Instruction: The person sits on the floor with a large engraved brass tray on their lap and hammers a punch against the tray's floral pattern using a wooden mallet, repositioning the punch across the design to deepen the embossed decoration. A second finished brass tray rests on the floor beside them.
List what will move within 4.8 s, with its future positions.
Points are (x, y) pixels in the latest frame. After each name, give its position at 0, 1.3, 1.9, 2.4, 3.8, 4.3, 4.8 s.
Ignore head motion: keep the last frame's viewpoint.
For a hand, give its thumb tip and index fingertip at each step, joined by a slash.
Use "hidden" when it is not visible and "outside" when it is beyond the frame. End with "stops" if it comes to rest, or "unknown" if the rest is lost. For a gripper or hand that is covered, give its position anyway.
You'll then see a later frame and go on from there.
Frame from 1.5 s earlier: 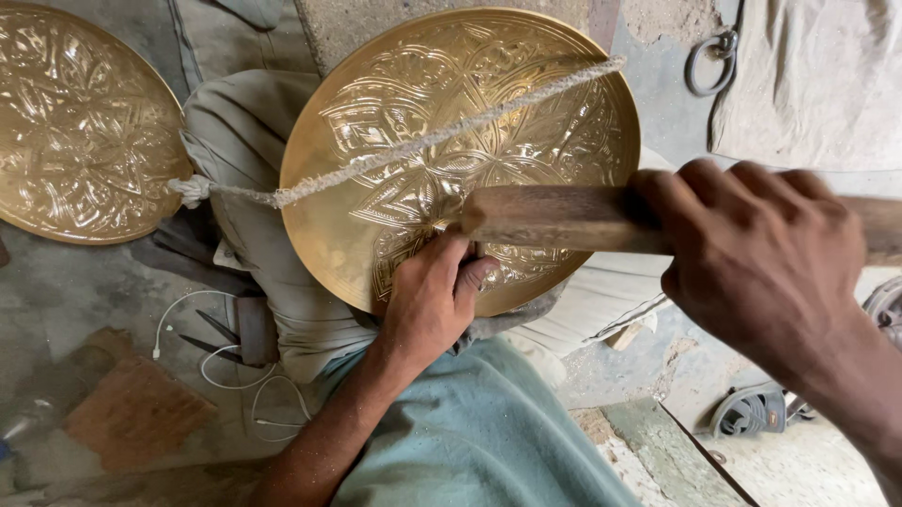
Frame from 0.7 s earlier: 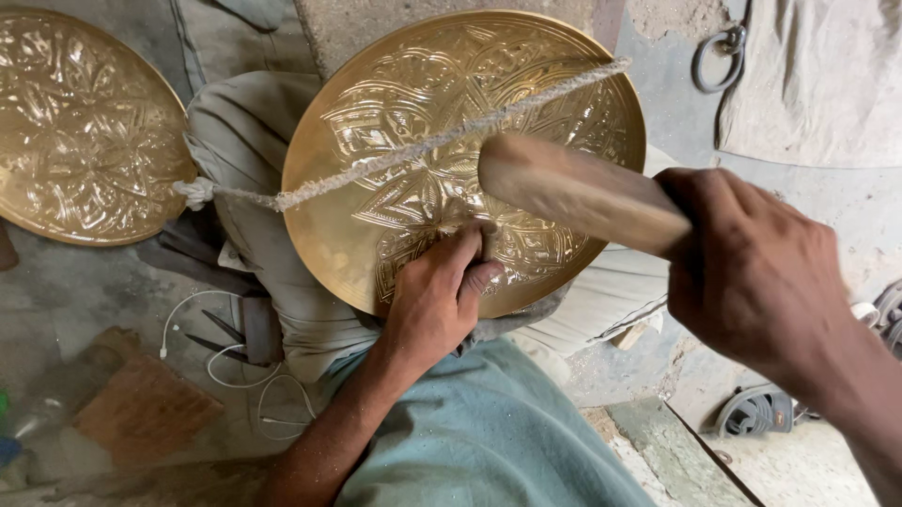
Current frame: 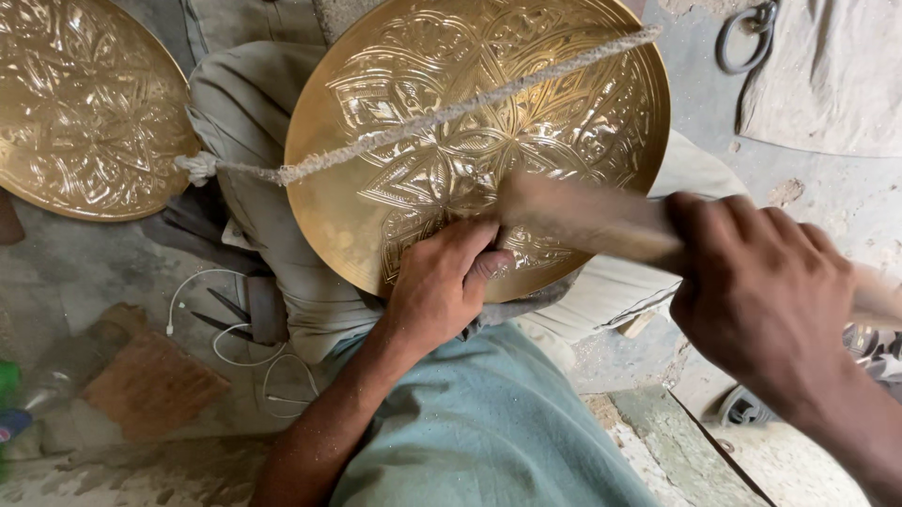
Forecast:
wooden mallet: (691, 242) (647, 180) (632, 185) (655, 196) (619, 197) (659, 226) (663, 242)
small metal punch: (498, 237) (455, 242) (456, 242) (455, 242) (463, 228) (465, 236) (467, 244)
left hand: (508, 253)/(498, 228) (477, 251)/(455, 225) (478, 251)/(454, 238) (477, 248)/(457, 229) (480, 251)/(463, 229) (480, 251)/(468, 218) (481, 253)/(475, 223)
right hand: (705, 247)/(691, 204) (649, 196)/(623, 139) (653, 184)/(619, 147) (640, 195)/(615, 152) (661, 218)/(632, 164) (667, 220)/(654, 181) (670, 234)/(664, 197)

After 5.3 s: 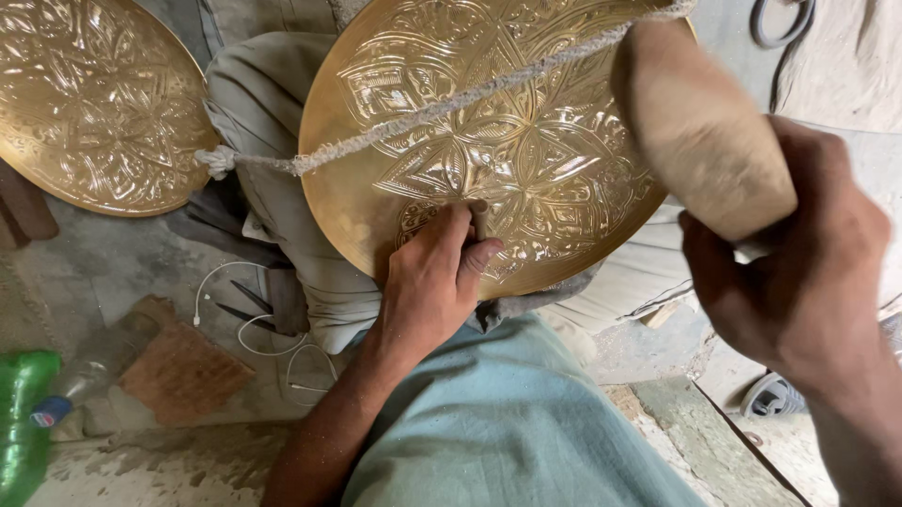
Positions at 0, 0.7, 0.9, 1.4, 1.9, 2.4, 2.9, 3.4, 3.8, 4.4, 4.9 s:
wooden mallet: (726, 162) (714, 200) (732, 190) (730, 224) (728, 172) (719, 193) (724, 226) (729, 243) (700, 195) (722, 222) (685, 158)
small metal punch: (481, 220) (509, 222) (516, 216) (538, 222) (519, 220) (530, 222) (510, 229) (516, 229) (514, 219) (499, 220) (499, 219)
left hand: (499, 242)/(482, 216) (516, 245)/(505, 212) (520, 244)/(514, 207) (525, 245)/(532, 219) (526, 247)/(517, 209) (524, 246)/(528, 214) (525, 245)/(506, 220) (526, 247)/(518, 211) (525, 243)/(510, 216) (518, 244)/(501, 218) (518, 244)/(497, 230)
right hand: (702, 199)/(730, 137) (750, 229)/(749, 160) (739, 223)/(761, 155) (728, 258)/(728, 195) (733, 223)/(751, 158) (718, 241)/(709, 187) (725, 232)/(700, 184) (723, 242)/(708, 193) (729, 227)/(714, 178) (711, 224)/(729, 174) (725, 212)/(735, 159)

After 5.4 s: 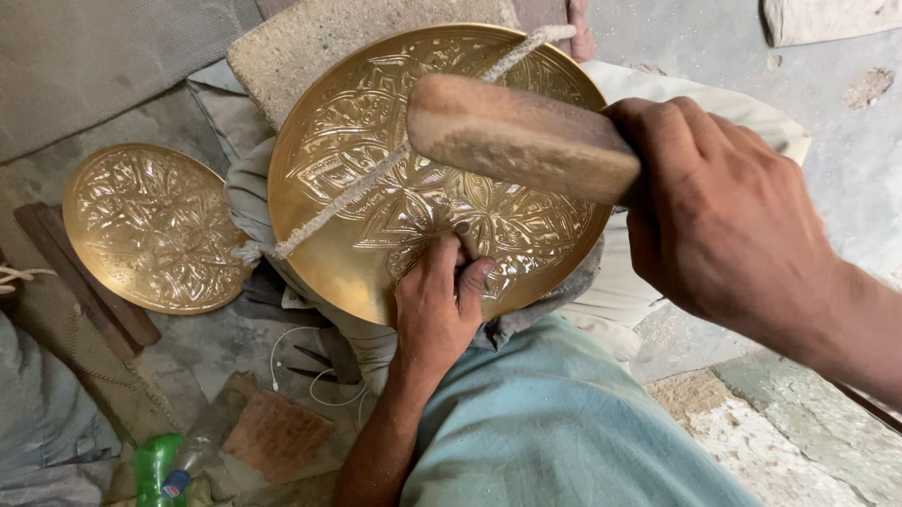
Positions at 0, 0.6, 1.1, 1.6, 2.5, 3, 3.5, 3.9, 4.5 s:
wooden mallet: (585, 155) (668, 191) (632, 142) (565, 98) (607, 153) (619, 151) (602, 153) (636, 152) (639, 172)
left hand: (491, 259)/(469, 249) (486, 259)/(462, 243) (492, 254)/(470, 250) (485, 252)/(461, 238) (483, 254)/(462, 240) (485, 253)/(464, 243) (484, 255)/(462, 231) (482, 255)/(460, 234) (487, 254)/(465, 227)
right hand: (637, 193)/(630, 137) (618, 165)/(602, 140) (667, 160)/(617, 102) (614, 157)/(559, 67) (624, 149)/(556, 120) (631, 151)/(579, 115) (608, 153)/(551, 107) (641, 150)/(601, 109) (648, 164)/(615, 129)

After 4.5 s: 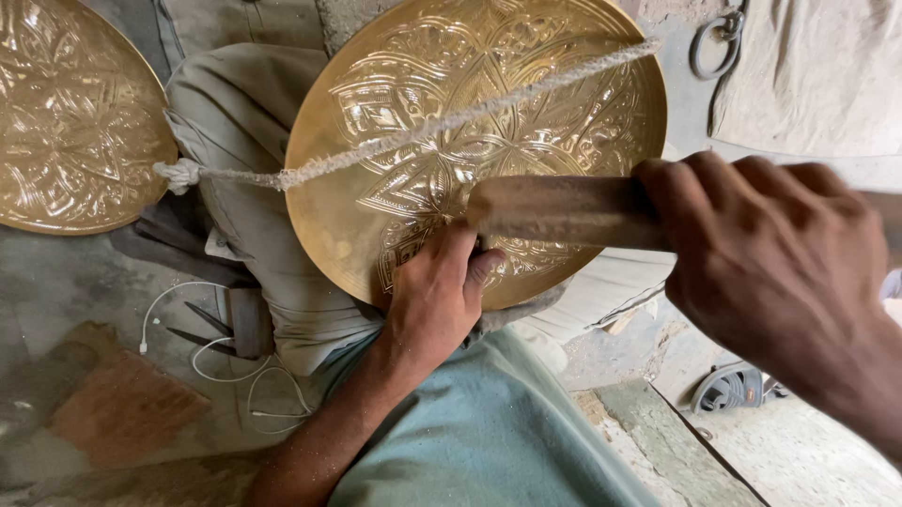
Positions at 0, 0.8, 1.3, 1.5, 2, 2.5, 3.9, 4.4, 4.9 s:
wooden mallet: (684, 215) (671, 221) (698, 237) (694, 242) (699, 260) (698, 262) (665, 226) (675, 234) (656, 172)
small metal punch: (481, 241) (487, 238) (516, 238) (527, 239) (522, 241) (518, 236) (445, 248) (456, 248) (459, 238)
left hand: (501, 253)/(483, 220) (500, 259)/(484, 228) (521, 261)/(511, 229) (525, 263)/(528, 229) (517, 261)/(522, 228) (522, 261)/(517, 226) (477, 260)/(448, 255) (483, 256)/(453, 239) (486, 253)/(460, 234)
right hand: (695, 210)/(673, 171) (693, 212)/(683, 167) (726, 283)/(734, 217) (725, 280)/(724, 214) (696, 251)/(681, 210) (675, 259)/(684, 220) (625, 174)/(621, 159) (642, 180)/(620, 143) (700, 192)/(680, 148)

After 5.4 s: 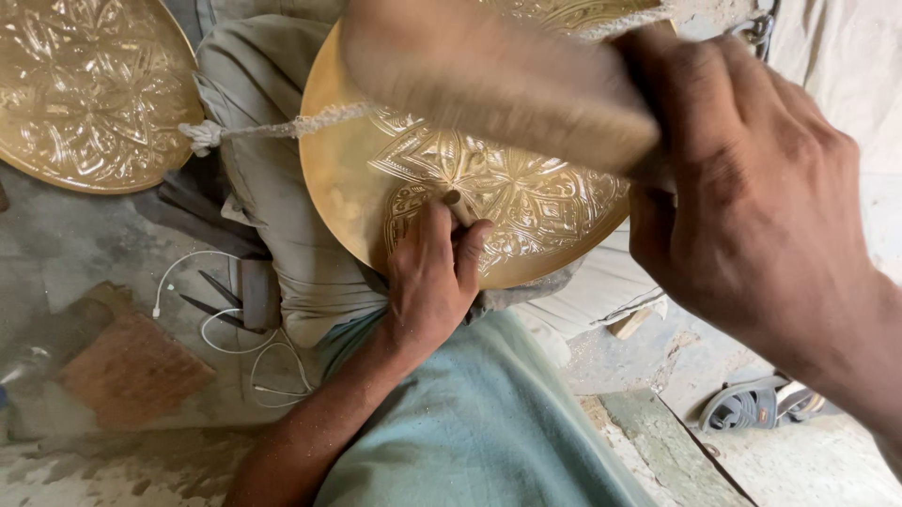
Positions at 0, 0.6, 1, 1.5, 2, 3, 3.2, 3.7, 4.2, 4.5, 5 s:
wooden mallet: (592, 106) (717, 220) (705, 237) (698, 124) (660, 175) (679, 393) (679, 393) (679, 393) (679, 393) (550, 380) (730, 360)
small metal punch: (459, 208) (534, 204) (515, 206) (494, 200) (458, 217) outside outside outside (323, 279) (459, 243) (516, 236)
large engraved brass tray: (488, 124) (488, 124) (488, 124) (488, 124) (488, 124) (492, 155) (526, 182) (522, 177) (501, 154) stops
left hand: (490, 226)/(462, 215) (523, 230)/(530, 197) (518, 233)/(508, 205) (500, 230)/(493, 194) (486, 226)/(458, 208) unknown
right hand: (680, 162)/(628, 110) (713, 235)/(712, 187) (695, 226)/(686, 194) (671, 180)/(704, 123) (649, 154)/(633, 122) (657, 173)/(678, 159) (729, 171)/(703, 196) (619, 242)/(739, 219) (632, 268)/(648, 257) (518, 324)/(552, 299) (669, 344)/(714, 337)

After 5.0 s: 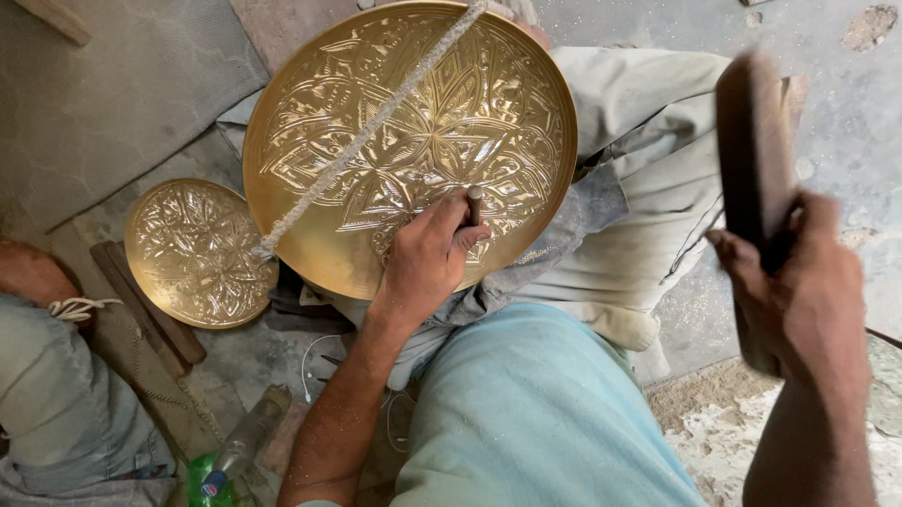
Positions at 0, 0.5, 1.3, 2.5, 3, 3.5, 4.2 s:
wooden mallet: (758, 218) (698, 174) (712, 136) (689, 170) (678, 196) (604, 159) (479, 183)
small metal punch: (475, 207) (480, 208) (480, 208) (483, 216) (485, 217) (425, 224) (436, 230)
left hand: (486, 228)/(476, 199) (484, 229)/(476, 200) (491, 226)/(478, 207) (487, 228)/(482, 200) (487, 228)/(489, 200) (451, 229)/(436, 226) (455, 228)/(434, 225)
right hand: (708, 237)/(769, 204) (651, 173)/(641, 123) (663, 168)/(645, 118) (673, 186)/(666, 139) (672, 207)/(664, 168) (673, 192)/(652, 128) (565, 138)/(529, 106)

